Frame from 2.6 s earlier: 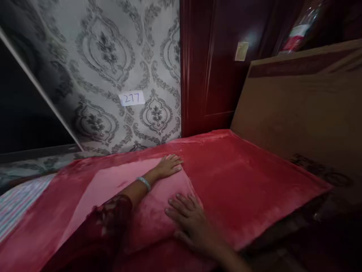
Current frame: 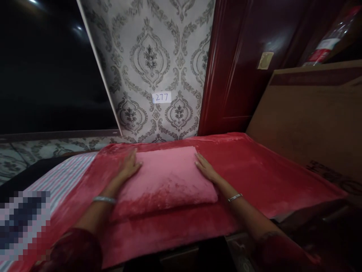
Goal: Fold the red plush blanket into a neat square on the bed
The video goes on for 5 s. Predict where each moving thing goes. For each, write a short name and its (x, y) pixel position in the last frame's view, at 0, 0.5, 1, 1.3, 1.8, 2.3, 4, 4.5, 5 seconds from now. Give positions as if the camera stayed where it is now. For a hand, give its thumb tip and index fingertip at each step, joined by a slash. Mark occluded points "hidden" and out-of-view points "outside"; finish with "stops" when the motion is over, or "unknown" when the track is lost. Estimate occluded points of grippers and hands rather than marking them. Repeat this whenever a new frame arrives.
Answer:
folded pink plush blanket: (165, 180) (164, 180) (166, 180) (166, 176) (178, 182) (179, 177) (195, 189) (197, 185) (178, 196)
left hand: (142, 163)/(137, 152) (128, 178)/(127, 174) (131, 178)/(131, 174) (130, 170)/(124, 161) (151, 188)/(142, 176) (150, 180)/(146, 169) (173, 162)/(169, 165) (168, 153)/(166, 156) unknown
right hand: (194, 162)/(194, 155) (203, 165)/(199, 167) (198, 170)/(196, 167) (197, 163)/(195, 155) (211, 162)/(212, 159) (215, 199)/(210, 199) unknown

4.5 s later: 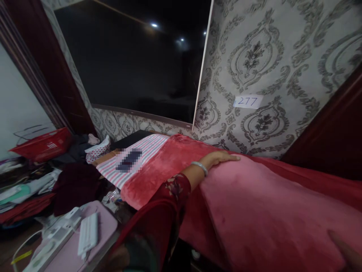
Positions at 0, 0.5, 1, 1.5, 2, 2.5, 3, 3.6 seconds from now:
folded pink plush blanket: (271, 215) (237, 211) (240, 200) (239, 203) (244, 208) (242, 210) (238, 204) (239, 202)

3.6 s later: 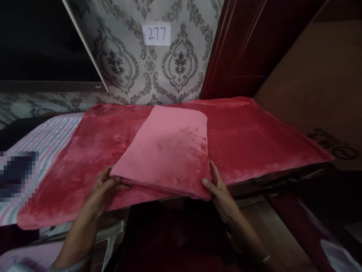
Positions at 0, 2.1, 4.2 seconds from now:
left hand: (122, 178)/(120, 168) (152, 106)/(153, 109) (151, 116)/(148, 117)
right hand: (204, 176)/(208, 159) (198, 113)/(196, 117) (197, 114)/(199, 112)

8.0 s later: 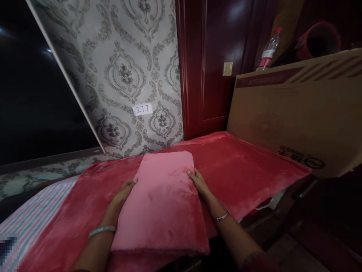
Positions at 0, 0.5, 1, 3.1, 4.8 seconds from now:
folded pink plush blanket: (164, 198) (164, 202) (162, 200) outside outside
right hand: (187, 171)/(186, 168) (186, 173)/(186, 166) (184, 178)/(184, 166) unknown

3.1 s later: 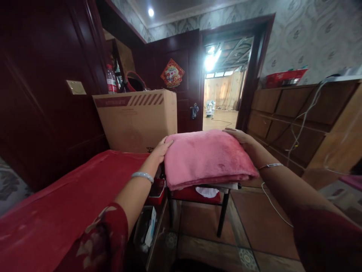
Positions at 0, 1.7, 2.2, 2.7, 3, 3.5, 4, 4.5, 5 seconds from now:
folded pink plush blanket: (208, 159) (203, 159) (205, 158) (204, 159) (203, 159) (204, 162) (191, 168) (175, 171) (175, 171)
left hand: (176, 139)/(169, 133) (176, 148)/(171, 138) (174, 157)/(173, 157) (172, 163)/(171, 159) (164, 165)/(163, 165) (102, 211)/(105, 203) outside outside unknown
right hand: (221, 130)/(220, 128) (206, 150)/(205, 135) (220, 145)/(229, 134) (220, 148)/(228, 136) (221, 145)/(228, 133) (186, 147)/(189, 135) (178, 157)/(178, 141) (98, 248)/(93, 229) (105, 240)/(100, 236)

